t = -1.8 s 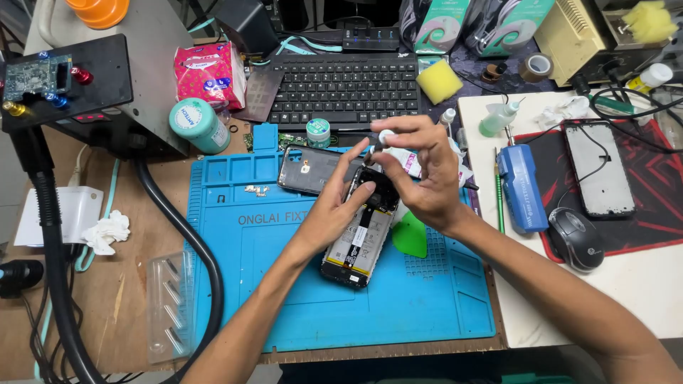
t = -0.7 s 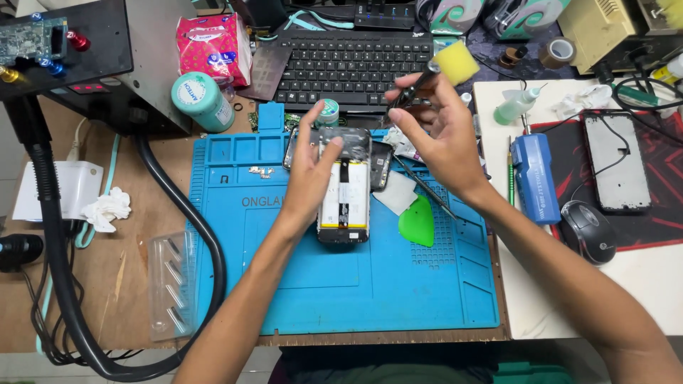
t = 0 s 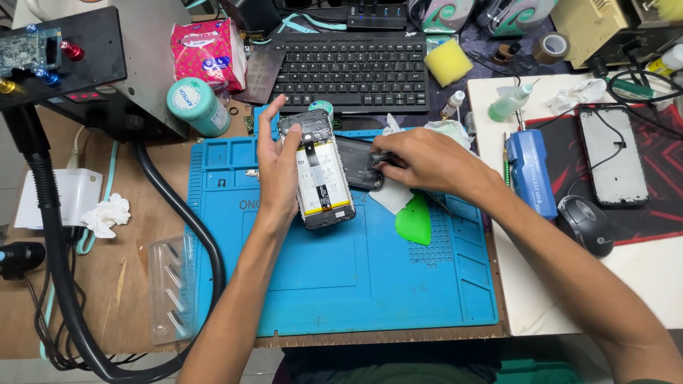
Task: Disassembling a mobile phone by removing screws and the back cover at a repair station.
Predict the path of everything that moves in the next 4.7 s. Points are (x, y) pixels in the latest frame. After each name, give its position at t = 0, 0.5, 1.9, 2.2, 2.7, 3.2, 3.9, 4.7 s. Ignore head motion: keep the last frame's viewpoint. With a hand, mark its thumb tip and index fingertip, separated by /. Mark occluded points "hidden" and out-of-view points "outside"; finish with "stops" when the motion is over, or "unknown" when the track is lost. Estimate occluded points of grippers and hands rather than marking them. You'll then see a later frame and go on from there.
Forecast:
opened smartphone body: (318, 170) (316, 169) (347, 197) (349, 199) (350, 200) (350, 199) (350, 202) (359, 220)
black precision screwdriver: (379, 160) (379, 145) (406, 94) (399, 103) (396, 107) (399, 105) (400, 106) (371, 139)
left hand: (316, 133)/(309, 99) (312, 131)/(311, 100) (360, 147)/(364, 129) (365, 151)/(368, 141) (366, 150)/(365, 138) (361, 148)/(363, 149) (358, 147)/(364, 147) (389, 177)/(376, 126)
right hand: (388, 166)/(381, 157) (380, 152)/(383, 144) (390, 106)/(395, 84) (381, 119)/(387, 93) (378, 124)/(383, 97) (379, 123)/(386, 97) (380, 124)/(387, 98) (368, 154)/(384, 119)

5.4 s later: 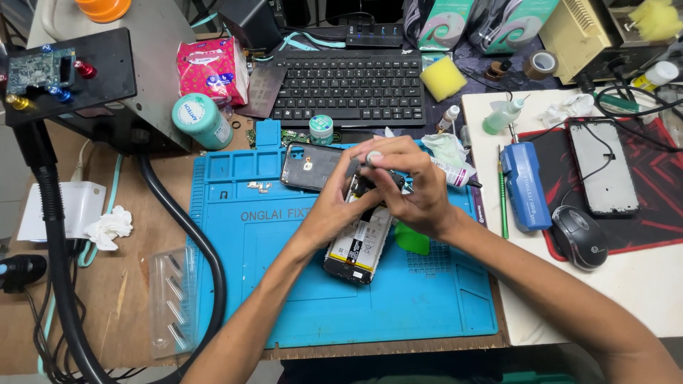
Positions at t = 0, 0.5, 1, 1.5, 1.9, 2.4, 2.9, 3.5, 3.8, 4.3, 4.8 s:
opened smartphone body: (361, 231) (362, 232) (361, 232) (359, 230) (357, 228) (333, 197) (324, 185) (340, 202) stops
black precision screwdriver: (368, 167) (368, 162) (364, 162) (360, 162) (353, 149) (387, 116) (385, 121) (387, 119) (388, 119) (383, 128) (379, 135)
left hand: (382, 191)/(372, 138) (385, 189)/(373, 137) (384, 188)/(373, 138) (381, 186)/(370, 139) (376, 182)/(362, 134) (343, 152)/(321, 120) (319, 138)/(311, 111) (361, 165)/(357, 148) (357, 162)/(356, 154) (357, 165)/(355, 157) (360, 168)/(358, 160)
right hand: (361, 172)/(375, 160) (363, 166)/(374, 158) (360, 164)/(370, 158) (361, 161)/(368, 157) (353, 163)/(359, 128) (377, 127)/(382, 102) (376, 138)/(378, 113) (379, 131)/(385, 104) (376, 134)/(383, 106) (372, 146)/(375, 118) (370, 149)/(375, 121)

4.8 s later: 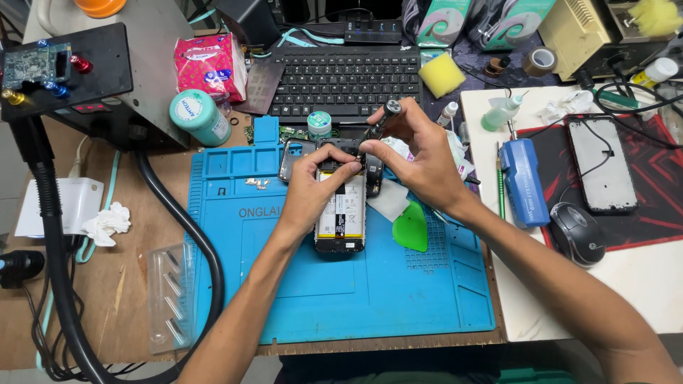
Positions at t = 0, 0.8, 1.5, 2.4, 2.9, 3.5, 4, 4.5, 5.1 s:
opened smartphone body: (340, 201) (346, 202) (349, 201) (358, 207) (358, 208) (356, 205) (355, 204) (316, 175) (320, 178)
black precision screwdriver: (377, 130) (377, 135) (367, 149) (368, 156) (368, 158) (371, 157) (357, 147) (376, 126) (396, 105)
left hand: (358, 163)/(355, 156) (346, 171)/(343, 116) (353, 173)/(340, 117) (368, 176)/(361, 123) (368, 178)/(363, 126) (366, 177)/(360, 124) (359, 174)/(353, 122) (318, 149)/(302, 110) (326, 146)/(319, 122)
right hand: (367, 144)/(372, 116) (368, 150)/(404, 105) (357, 165)/(375, 139) (365, 164)/(370, 159) (364, 165)/(373, 157) (367, 160)/(377, 152) (355, 164)/(362, 130) (368, 140)/(367, 114) (384, 120)/(386, 96)

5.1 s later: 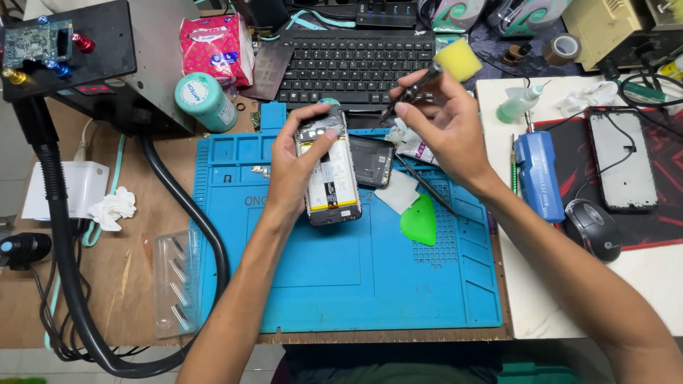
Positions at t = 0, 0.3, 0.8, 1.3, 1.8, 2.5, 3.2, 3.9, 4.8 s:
opened smartphone body: (328, 167) (347, 181) (348, 182) (358, 190) (366, 194) (365, 196) (370, 199) (370, 200) (364, 196)
black precision screwdriver: (410, 93) (406, 99) (398, 108) (400, 106) (397, 116) (390, 119) (400, 126) (403, 128) (448, 110)
left hand: (335, 134)/(328, 109) (366, 150)/(363, 126) (362, 146)/(363, 142) (378, 159)/(367, 117) (372, 161)/(358, 102) (378, 167)/(361, 102) (384, 173)/(367, 106) (382, 172)/(366, 106) (379, 169)/(354, 107)
right hand: (396, 109)/(400, 83) (393, 114)/(398, 84) (385, 128)/(388, 98) (387, 123)/(395, 84) (386, 134)/(415, 97) (380, 136)/(404, 107) (391, 130)/(413, 117) (396, 123)/(420, 111) (442, 98)/(463, 74)

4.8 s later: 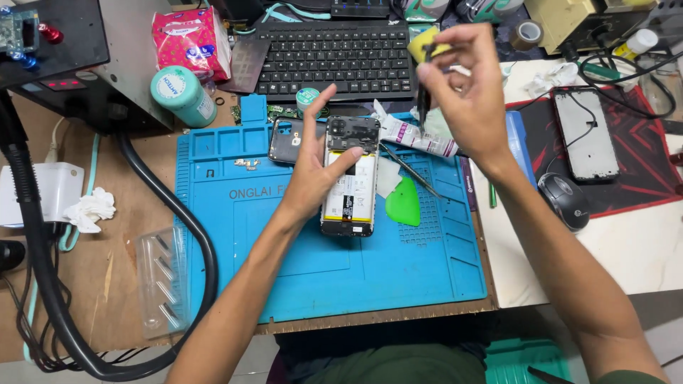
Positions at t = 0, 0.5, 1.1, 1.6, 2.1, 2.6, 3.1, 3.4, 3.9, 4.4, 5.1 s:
opened smartphone body: (350, 177) (321, 157) (280, 132) (302, 139) (327, 151) (329, 143) (332, 146) (329, 147) (372, 137) (364, 146) (360, 138)
black precision screwdriver: (425, 85) (422, 114) (437, 122) stops
dark phone back cover: (295, 142) (295, 142) (335, 146) (374, 94) (354, 120) (331, 137) (333, 141) (329, 143) (374, 132) (367, 142) (362, 135)
left hand: (363, 149)/(335, 90) (327, 128)/(305, 106) (267, 101)/(249, 86) (285, 107)/(275, 97) (288, 121)/(325, 108) (287, 110)/(325, 94) (312, 113)/(329, 101) (300, 112)/(345, 112) (328, 130)/(327, 83) (355, 150)/(371, 127) (350, 149)/(373, 123)
right hand: (419, 77)/(437, 52) (427, 117)/(424, 102) (340, 173)/(334, 121) (390, 113)/(377, 90) (366, 152)/(360, 101) (334, 183)/(326, 142) (329, 192)/(328, 144) (345, 204)/(321, 186) (396, 181)/(360, 172) (380, 186)/(369, 159) (389, 154)/(384, 183)

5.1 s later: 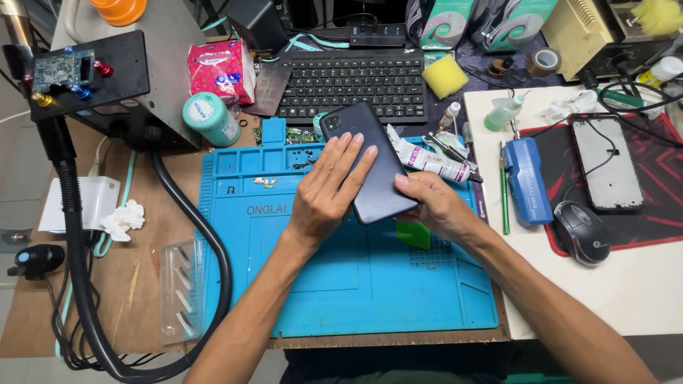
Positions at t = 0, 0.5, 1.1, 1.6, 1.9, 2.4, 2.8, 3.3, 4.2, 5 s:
opened smartphone body: (368, 163) (399, 185) (392, 205) (384, 221) (381, 226) (380, 197) (361, 172) (392, 139) (367, 161) (370, 183)
dark phone back cover: (368, 162) (399, 185) (392, 205) (384, 221) (381, 226) (380, 197) (361, 172) (392, 139) (367, 161) (370, 183)
left hand: (357, 175)/(380, 151) (347, 149)/(365, 128) (346, 150)/(365, 171) (362, 164)/(355, 180) (366, 163)/(353, 183) (363, 154)/(369, 159) (360, 159)/(354, 144) (319, 140)/(351, 121) (370, 162)/(368, 150) (368, 174)/(367, 158)
right hand: (398, 178)/(392, 206) (405, 165)/(398, 185) (392, 181)/(400, 205) (380, 197)/(396, 224) (376, 203)/(393, 227) (389, 170)/(389, 176) (382, 170)/(378, 172) (417, 142)/(410, 147) (388, 165)/(387, 170) (427, 143)/(428, 158)

